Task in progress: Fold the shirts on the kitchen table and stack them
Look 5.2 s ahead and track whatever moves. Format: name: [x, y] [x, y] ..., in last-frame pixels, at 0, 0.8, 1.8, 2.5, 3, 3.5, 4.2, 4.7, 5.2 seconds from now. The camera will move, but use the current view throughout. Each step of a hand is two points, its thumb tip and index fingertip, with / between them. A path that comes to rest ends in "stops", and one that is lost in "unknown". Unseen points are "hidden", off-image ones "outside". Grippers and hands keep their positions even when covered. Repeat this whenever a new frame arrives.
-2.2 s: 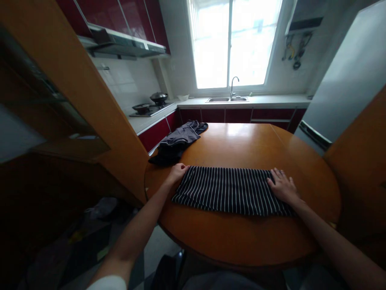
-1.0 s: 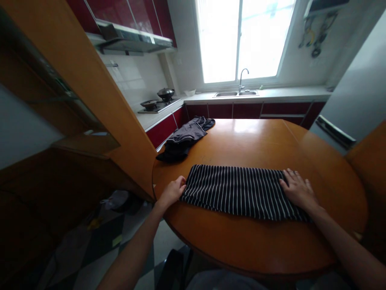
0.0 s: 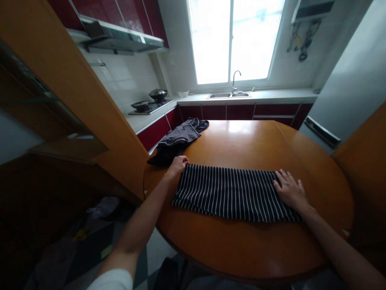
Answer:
black and white striped shirt: [232, 193] [233, 191] [241, 195] [247, 193] [265, 182] [231, 187] [230, 183] stops
left hand: [189, 164]/[190, 165] [197, 178]/[196, 169] [248, 185]/[244, 172] [245, 187]/[240, 173] [264, 178]/[260, 167] unknown
right hand: [276, 180]/[277, 172] [282, 178]/[286, 171] [285, 184]/[287, 178] [291, 185]/[291, 184] unknown

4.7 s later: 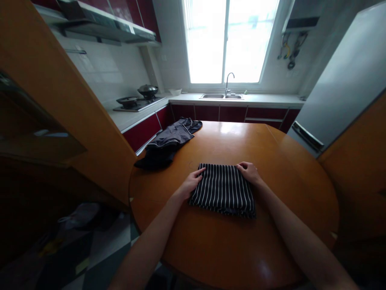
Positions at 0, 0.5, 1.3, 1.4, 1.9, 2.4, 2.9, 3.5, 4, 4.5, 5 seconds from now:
left hand: [202, 176]/[205, 168] [212, 170]/[212, 161] [218, 178]/[216, 168] [218, 178]/[216, 168] [218, 178]/[216, 168] [216, 178]/[216, 169] [216, 177]/[214, 167] [199, 167]/[197, 161] [201, 200]/[202, 184] [195, 204]/[195, 188] [191, 199]/[190, 189]
right hand: [237, 165]/[236, 167] [236, 166]/[235, 167] [234, 172]/[233, 164] [226, 182]/[227, 171] [243, 191]/[244, 177] [209, 216]/[212, 198] [232, 174]/[237, 167] [253, 168]/[254, 164] [233, 180]/[234, 171] stops

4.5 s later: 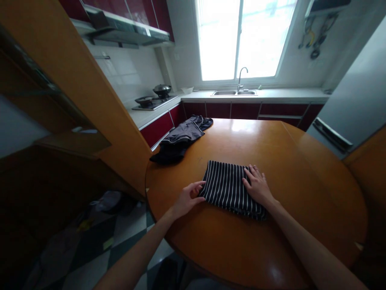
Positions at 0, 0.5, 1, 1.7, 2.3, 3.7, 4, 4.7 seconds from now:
black and white striped shirt: [230, 188] [229, 188] [229, 188] [232, 189] [233, 182] [281, 172] [290, 170] [313, 163]
left hand: [204, 198]/[204, 183] [201, 193]/[200, 184] [197, 191]/[196, 184] [224, 182]/[222, 171] [225, 173]/[224, 164] [206, 156]/[207, 156] stops
right hand: [244, 178]/[245, 169] [244, 178]/[245, 169] [244, 178]/[245, 170] [244, 178]/[246, 169] [224, 196]/[225, 181] [306, 163]/[306, 167] unknown

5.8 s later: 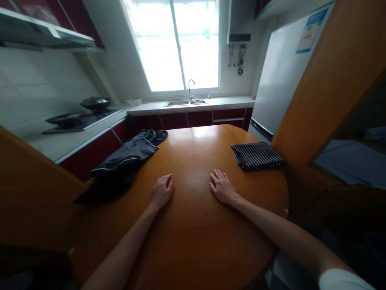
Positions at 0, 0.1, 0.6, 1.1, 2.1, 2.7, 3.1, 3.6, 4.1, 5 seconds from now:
left hand: [172, 181]/[172, 176] [179, 184]/[179, 176] [193, 185]/[194, 177] [189, 191]/[195, 185] [191, 190]/[196, 187] [189, 189]/[195, 188] [191, 190]/[196, 189] [190, 191]/[196, 190] [188, 190]/[194, 188] [153, 167]/[152, 157]
right hand: [210, 184]/[211, 174] [205, 183]/[206, 174] [195, 184]/[195, 176] [199, 190]/[194, 181] [199, 188]/[194, 183] [203, 185]/[196, 181] [203, 186]/[197, 181] [200, 184]/[197, 183] [197, 173]/[195, 174] [198, 173]/[195, 173]

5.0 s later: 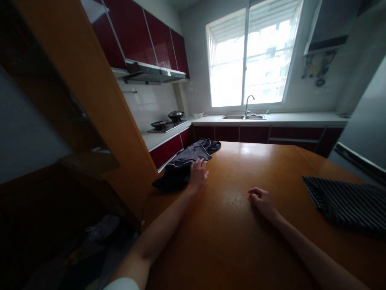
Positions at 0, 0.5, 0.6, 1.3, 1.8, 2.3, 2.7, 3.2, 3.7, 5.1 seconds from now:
gray polo shirt with white trim: [192, 155] [199, 150] [197, 151] [241, 167] [238, 169] [234, 170] [249, 172] [246, 175] [264, 197] [270, 191]
left hand: [207, 172]/[209, 162] [201, 150]/[198, 152] [210, 152]/[208, 154] [272, 192]/[274, 188] [226, 172]/[223, 167] [238, 152]/[240, 152] [275, 191]/[280, 190] [235, 190]/[241, 189] [254, 233]/[259, 218] [224, 175]/[227, 175]
right hand: [252, 195]/[248, 194] [251, 195]/[247, 195] [252, 195]/[248, 194] [283, 181]/[280, 178] [255, 188]/[251, 185] [264, 181]/[259, 178] [305, 180]/[300, 176] [277, 183]/[278, 185] [299, 184]/[297, 183] [273, 144]/[272, 142]

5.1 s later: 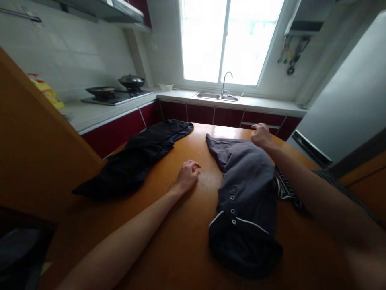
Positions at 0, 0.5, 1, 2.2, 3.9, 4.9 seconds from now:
gray polo shirt with white trim: [246, 185] [244, 185] [237, 181] [224, 185] [218, 200] [220, 200]
left hand: [196, 170]/[200, 169] [217, 188]/[218, 188] [195, 165]/[196, 165] [172, 207]/[173, 196] [207, 143]/[203, 142] [203, 152]/[202, 149]
right hand: [253, 132]/[251, 130] [267, 194]/[263, 191] [268, 196]/[266, 193] [278, 230]/[275, 225] [249, 151]/[251, 149] [249, 151]/[250, 149]

